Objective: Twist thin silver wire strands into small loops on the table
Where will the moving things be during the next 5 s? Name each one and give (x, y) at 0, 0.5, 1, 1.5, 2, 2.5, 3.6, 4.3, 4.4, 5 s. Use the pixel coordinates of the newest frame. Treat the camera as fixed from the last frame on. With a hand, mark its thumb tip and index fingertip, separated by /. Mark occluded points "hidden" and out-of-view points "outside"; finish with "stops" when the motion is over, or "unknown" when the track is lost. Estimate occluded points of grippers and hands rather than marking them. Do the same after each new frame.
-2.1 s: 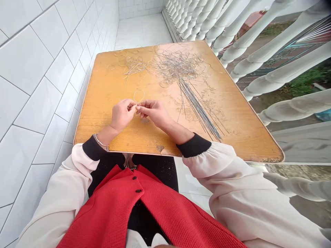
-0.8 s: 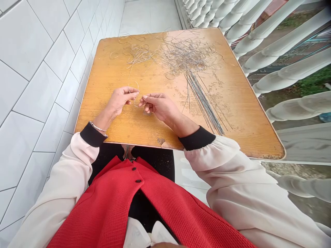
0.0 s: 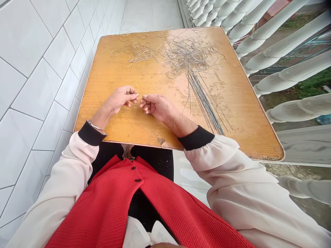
thin silver wire curled into loops: (136, 96) (136, 97) (141, 98) (142, 98) (143, 97) (141, 94) (121, 99) stops
left hand: (136, 97)/(135, 96) (135, 101)/(135, 99) (142, 93)/(137, 98) (146, 92)/(139, 99) (138, 103)/(139, 103) (133, 100)/(136, 100) (106, 96)/(106, 104) (116, 113)/(120, 115) (115, 113)/(119, 115) (112, 79)/(115, 78)
right hand: (141, 96)/(141, 102) (137, 97)/(141, 104) (137, 94)/(144, 100) (140, 89)/(145, 99) (143, 87)/(148, 96) (141, 86)/(144, 96) (156, 72)/(152, 75) (156, 75)/(155, 76) (157, 75)/(155, 77) (157, 79)/(154, 80)

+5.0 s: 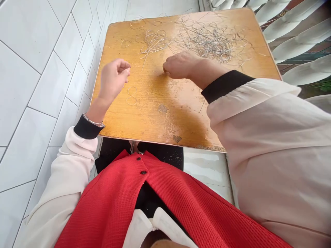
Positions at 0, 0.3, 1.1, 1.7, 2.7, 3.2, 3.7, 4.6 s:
thin silver wire curled into loops: (132, 96) (132, 96) (145, 82) (145, 83) (136, 83) (129, 92) stops
left hand: (126, 72)/(129, 71) (127, 98)/(123, 99) (136, 92)/(135, 93) (137, 94)/(138, 95) (130, 91)/(130, 94) (126, 89)/(123, 95) (124, 72)/(126, 76) unknown
right hand: (171, 72)/(169, 72) (143, 94)/(145, 98) (138, 84)/(140, 90) (139, 86)/(140, 91) (134, 96)/(135, 100) (175, 70)/(169, 76) (164, 67)/(172, 70) (136, 98)/(136, 100)

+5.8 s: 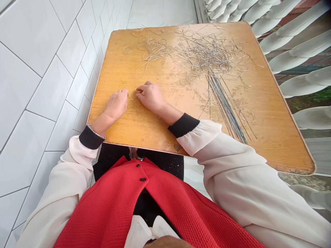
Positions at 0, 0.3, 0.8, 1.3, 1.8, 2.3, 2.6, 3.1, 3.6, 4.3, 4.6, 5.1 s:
thin silver wire curled into loops: (131, 100) (135, 96) (128, 74) (126, 74) (131, 76) (129, 78) (132, 76) (130, 77) (127, 78) (127, 84) (129, 85) (126, 82)
left hand: (121, 100)/(127, 96) (126, 99)/(131, 95) (126, 84)/(127, 88) (127, 84)/(127, 88) (130, 87)/(130, 91) (128, 88)/(129, 92) (130, 86)/(130, 90) (131, 87)/(128, 92) (131, 84)/(128, 92) (132, 88)/(130, 95) (133, 89)/(132, 96) (129, 87)/(130, 93)
right hand: (139, 95)/(135, 93) (138, 88)/(140, 89) (134, 76)/(136, 85) (129, 92)/(132, 94) (130, 84)/(136, 91) (133, 89)/(134, 91) (133, 86)/(136, 89) (131, 84)/(137, 91) (131, 88)/(136, 92) (136, 94)/(135, 98) (138, 94)/(131, 95) (134, 96)/(131, 91)

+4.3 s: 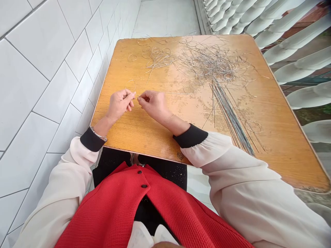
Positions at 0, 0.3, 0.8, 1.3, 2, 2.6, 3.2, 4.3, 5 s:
thin silver wire curled into loops: (131, 90) (133, 90) (130, 88) (131, 95) (131, 105) (131, 105) (131, 105) hidden hidden
thin silver wire strand: hidden hidden hidden hidden (160, 93) (165, 90) (164, 89) (170, 88) (166, 95)
left hand: (135, 93)/(134, 101) (136, 95)/(135, 102) (133, 93)/(133, 99) (135, 91)/(134, 99) (127, 100)/(126, 101) (122, 91)/(123, 93) (128, 91)/(133, 86) (159, 101)/(159, 103) (159, 94)/(159, 98)
right hand: (139, 100)/(138, 103) (141, 100)/(134, 100) (137, 101)/(135, 97) (139, 100)/(137, 106) (138, 105)/(135, 107) (174, 91)/(172, 95) (169, 94)/(170, 95) (178, 79)/(174, 82) (170, 84)/(166, 93)

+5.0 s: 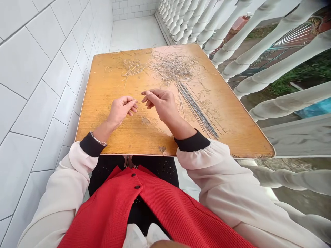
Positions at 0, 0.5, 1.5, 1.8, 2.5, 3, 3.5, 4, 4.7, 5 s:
thin silver wire strand: (140, 101) (140, 102) (141, 102) (140, 102) (134, 104) (135, 100) (141, 95) (140, 96) (142, 99) (142, 100)
left hand: (136, 101)/(136, 104) (136, 99)/(137, 103) (139, 104)/(140, 106) (138, 103)/(140, 105) (131, 94)/(129, 100) (127, 94)/(128, 97) (127, 94)/(129, 95) (130, 97)/(132, 99) (132, 103)/(134, 105) (134, 104)/(134, 105)
right hand: (142, 91)/(141, 98) (139, 97)/(142, 103) (138, 95)/(142, 102) (137, 98)/(140, 103) (134, 107)/(134, 105) (141, 103)/(139, 106) (151, 95)/(147, 99) (150, 93)/(147, 99) (153, 92)/(151, 98) (151, 93)/(150, 98)

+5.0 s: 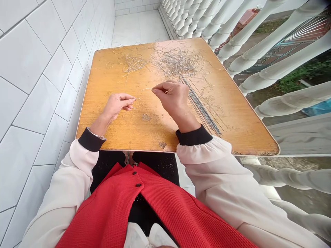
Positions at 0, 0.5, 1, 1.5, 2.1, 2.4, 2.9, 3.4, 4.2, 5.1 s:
thin silver wire strand: (144, 96) (145, 99) (145, 95) (143, 95) (143, 91) (135, 100) (140, 103) (134, 98) (138, 97) (146, 107)
left hand: (135, 100)/(135, 101) (138, 103)/(137, 104) (139, 103)/(138, 104) (134, 107)/(135, 108) (134, 105)/(134, 107) (131, 102)/(133, 104) (133, 95)/(134, 95) (123, 79)/(130, 94) (135, 92)/(134, 100) (146, 105)/(145, 108)
right hand: (153, 89)/(152, 94) (149, 85)/(151, 93) (152, 86)/(151, 90) (158, 83)/(153, 90) (163, 80)/(158, 84) (162, 82)/(155, 81) (142, 105)/(143, 106) (144, 100)/(142, 107) (138, 95)/(137, 99) (144, 92)/(142, 97)

